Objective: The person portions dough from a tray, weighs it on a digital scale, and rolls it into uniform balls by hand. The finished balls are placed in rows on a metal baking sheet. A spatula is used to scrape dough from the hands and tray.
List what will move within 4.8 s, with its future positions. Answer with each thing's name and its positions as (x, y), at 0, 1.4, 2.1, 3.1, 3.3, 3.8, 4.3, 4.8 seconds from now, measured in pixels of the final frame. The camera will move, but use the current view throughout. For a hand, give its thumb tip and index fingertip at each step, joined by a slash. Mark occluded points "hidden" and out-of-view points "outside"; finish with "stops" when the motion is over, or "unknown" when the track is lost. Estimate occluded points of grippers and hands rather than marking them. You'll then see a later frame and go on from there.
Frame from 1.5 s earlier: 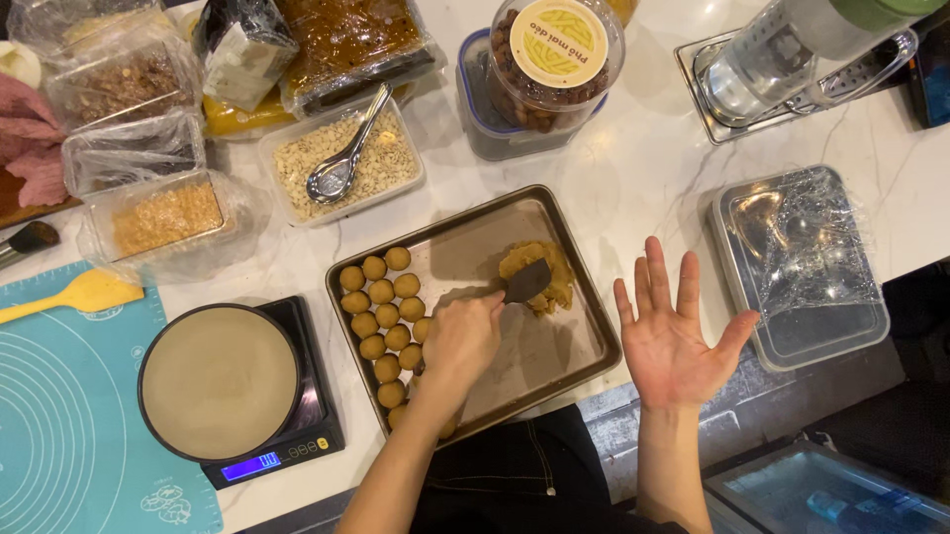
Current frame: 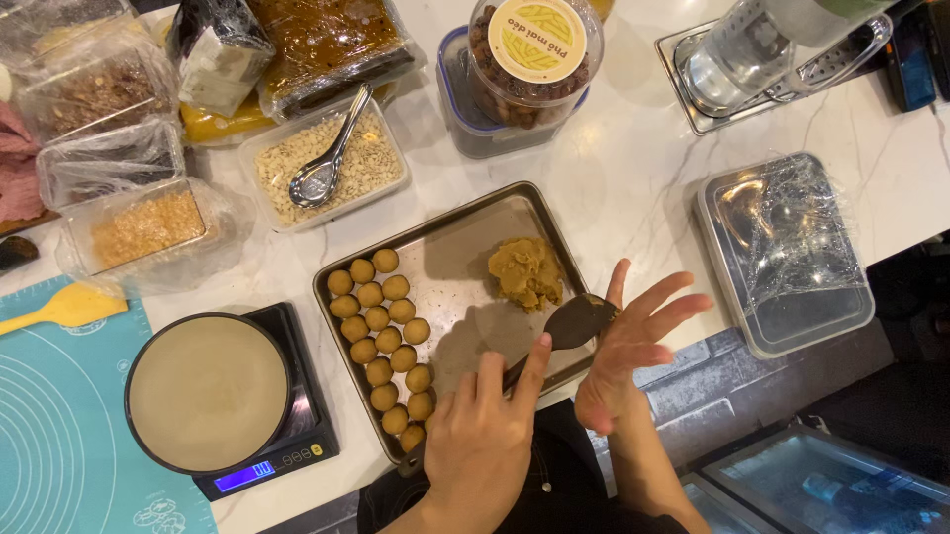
dark gray silicone spatula: (561, 331) (463, 278) (533, 318) (505, 334) (506, 330) (517, 300) (503, 343) (502, 322)
left hand: (511, 401)/(540, 334) (441, 327)/(449, 295) (368, 234)/(400, 176) (385, 253)/(411, 168) (392, 256)/(429, 170) (398, 260)/(428, 182) (346, 247)/(375, 174) (368, 263)/(397, 180)
right hand: (600, 431)/(667, 340) (637, 310)/(603, 274) (531, 334)/(526, 298) (517, 355)/(511, 313) (517, 351)/(514, 310) (520, 320)/(525, 286) (514, 364)/(515, 323) (511, 344)/(512, 302)

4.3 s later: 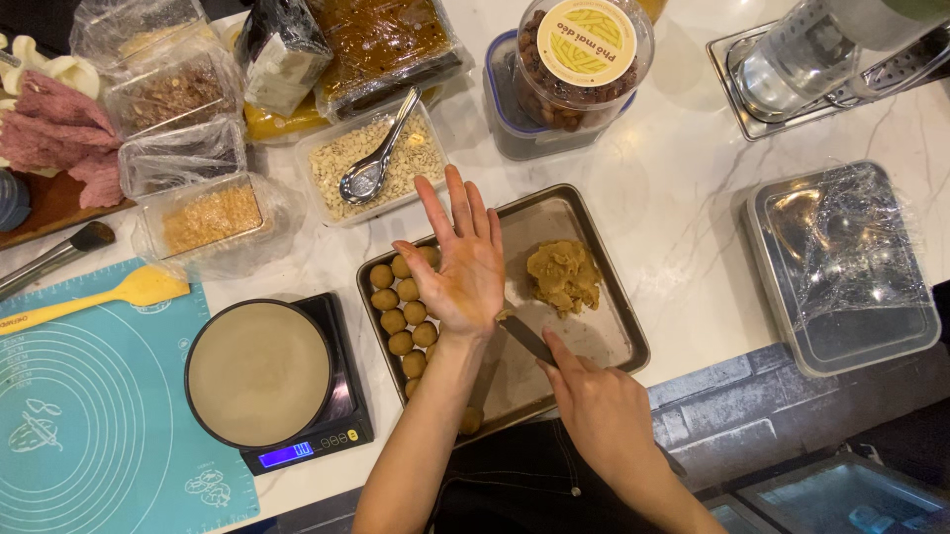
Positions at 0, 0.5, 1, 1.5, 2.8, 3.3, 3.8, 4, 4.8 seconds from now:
dark gray silicone spatula: (537, 347) (537, 326) (535, 323) (531, 320) (564, 306) (580, 304) (622, 320) (565, 361) (558, 361)
left hand: (389, 245)/(419, 176) (410, 261)/(440, 182) (424, 270)/(447, 189) (451, 289)/(453, 201) (391, 277)/(415, 204) (400, 275)/(428, 207) (415, 264)/(450, 201) (440, 253)/(458, 188) (457, 253)/(485, 189)
right hand: (547, 369)/(550, 328) (545, 348)/(548, 307) (540, 342)/(546, 306) (536, 340)/(541, 304) (565, 319)/(571, 315) (582, 315)/(570, 337) (621, 335)/(628, 345) (580, 382)/(578, 343) (576, 384)/(567, 331)

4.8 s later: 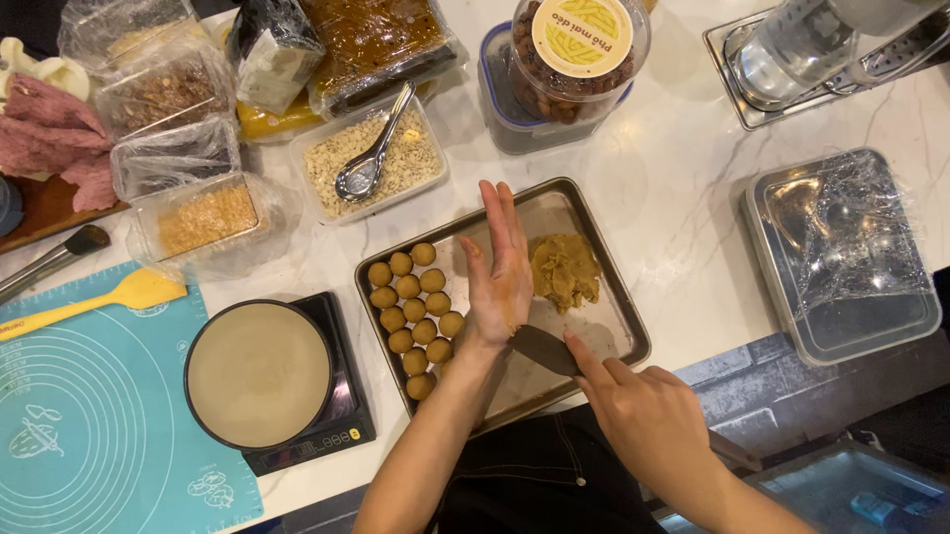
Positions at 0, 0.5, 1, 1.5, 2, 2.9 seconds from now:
left hand: (458, 251)/(485, 186) (483, 256)/(504, 192) (456, 241)/(528, 197) (470, 244)/(531, 214) (482, 251)/(533, 216) (469, 259)/(512, 203)
right hand: (580, 382)/(570, 328) (575, 368)/(568, 316) (592, 368)/(577, 317) (613, 377)/(568, 322) (593, 375)/(564, 321) (576, 374)/(574, 326)

